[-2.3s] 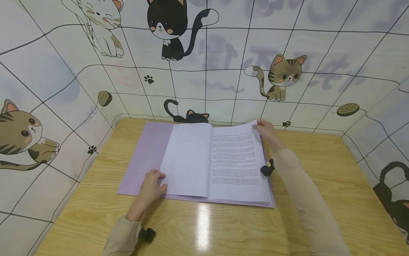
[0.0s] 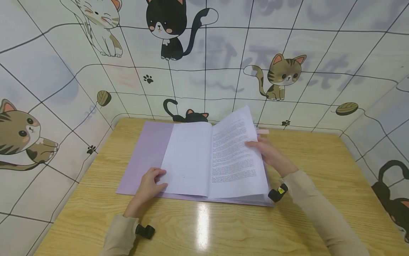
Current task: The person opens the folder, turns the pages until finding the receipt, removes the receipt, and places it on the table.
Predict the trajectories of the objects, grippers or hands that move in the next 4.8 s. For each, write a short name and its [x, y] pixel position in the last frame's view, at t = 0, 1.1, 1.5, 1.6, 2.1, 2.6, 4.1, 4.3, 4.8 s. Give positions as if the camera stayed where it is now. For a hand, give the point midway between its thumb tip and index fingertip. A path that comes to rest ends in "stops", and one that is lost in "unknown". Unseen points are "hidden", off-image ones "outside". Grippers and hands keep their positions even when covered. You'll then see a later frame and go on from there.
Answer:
white page with small print: [236, 154] [228, 150] [224, 148] [221, 148] [215, 148] [208, 150] [192, 152] [190, 154] [188, 156]
left hand: [168, 179] [168, 179] [168, 179] [169, 178] [178, 174] [192, 177] [173, 170] [169, 171] [164, 174]
right hand: [246, 141] [228, 134] [222, 133] [220, 132] [214, 133] [208, 134] [209, 141] [213, 141] [223, 140]

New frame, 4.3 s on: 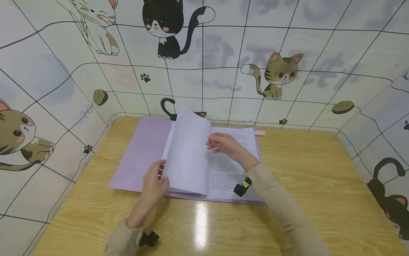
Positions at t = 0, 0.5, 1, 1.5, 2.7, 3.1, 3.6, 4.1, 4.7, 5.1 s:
white page with small print: [232, 165] [232, 165] [232, 165] [232, 165] [236, 161] [236, 162] [236, 161] [236, 161] [235, 157] [235, 155]
left hand: [167, 170] [162, 173] [162, 178] [163, 182] [169, 180] stops
right hand: [211, 140] [221, 139] [231, 136] [239, 132] [257, 122] [257, 122] [257, 125] [257, 124] [255, 127] [251, 128]

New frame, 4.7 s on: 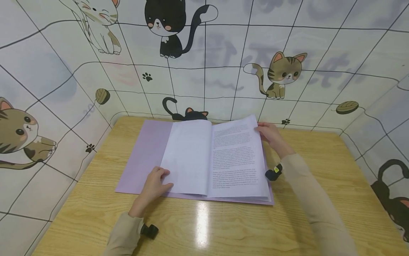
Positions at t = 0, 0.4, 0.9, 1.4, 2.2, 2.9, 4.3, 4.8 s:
white page with small print: [238, 158] [237, 155] [235, 153] [231, 152] [220, 149] [207, 149] [196, 153] [193, 153]
left hand: [173, 180] [173, 180] [173, 179] [173, 179] [173, 179] [180, 176] [189, 168] [178, 169]
right hand: [258, 127] [254, 128] [246, 131] [238, 130] [217, 129] [205, 130] [193, 135] [196, 135]

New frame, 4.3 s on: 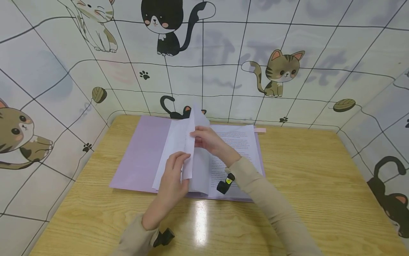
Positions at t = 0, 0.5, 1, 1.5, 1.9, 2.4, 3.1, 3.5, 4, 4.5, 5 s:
white page with small print: [194, 152] [190, 152] [189, 152] [187, 153] [187, 154] [186, 156] stops
left hand: [187, 167] [176, 167] [169, 167] [165, 171] [165, 176] [165, 179] [165, 180] [165, 180] [167, 178] stops
right hand: [191, 133] [194, 134] [202, 136] [216, 134] [230, 132] [245, 125] [256, 120] [257, 120] [257, 121] [255, 123] [252, 126]

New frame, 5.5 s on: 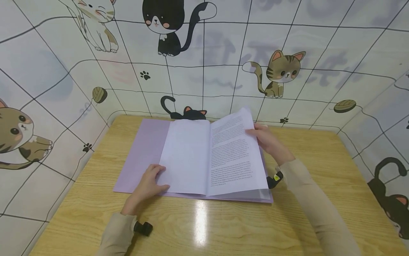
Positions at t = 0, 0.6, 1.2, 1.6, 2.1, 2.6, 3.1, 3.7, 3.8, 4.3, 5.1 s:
white page with small print: [235, 153] [233, 151] [228, 149] [224, 147] [215, 147] [206, 147] [200, 149] [195, 150] stops
left hand: [169, 178] [169, 178] [169, 179] [169, 178] [169, 178] [171, 174] [180, 171] [196, 172] [198, 173] [192, 175] [179, 170]
right hand: [247, 128] [241, 128] [232, 125] [223, 123] [214, 124] [207, 125] [201, 127] [196, 129] stops

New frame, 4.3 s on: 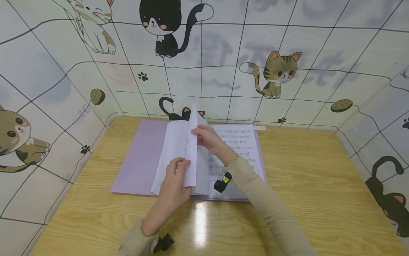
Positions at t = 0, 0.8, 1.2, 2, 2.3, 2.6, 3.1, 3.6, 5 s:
white page with small print: [193, 151] [193, 153] [189, 153] [184, 155] stops
white page with large print: [242, 153] [242, 153] [242, 153] [242, 153] [242, 153] [242, 153] [242, 153] [242, 153] [235, 161]
left hand: [190, 175] [178, 170] [170, 169] [161, 173] [160, 174] [161, 178] stops
right hand: [193, 130] [192, 132] [198, 132] [215, 132] [224, 131] [234, 130] [249, 126] [256, 122] [256, 122]

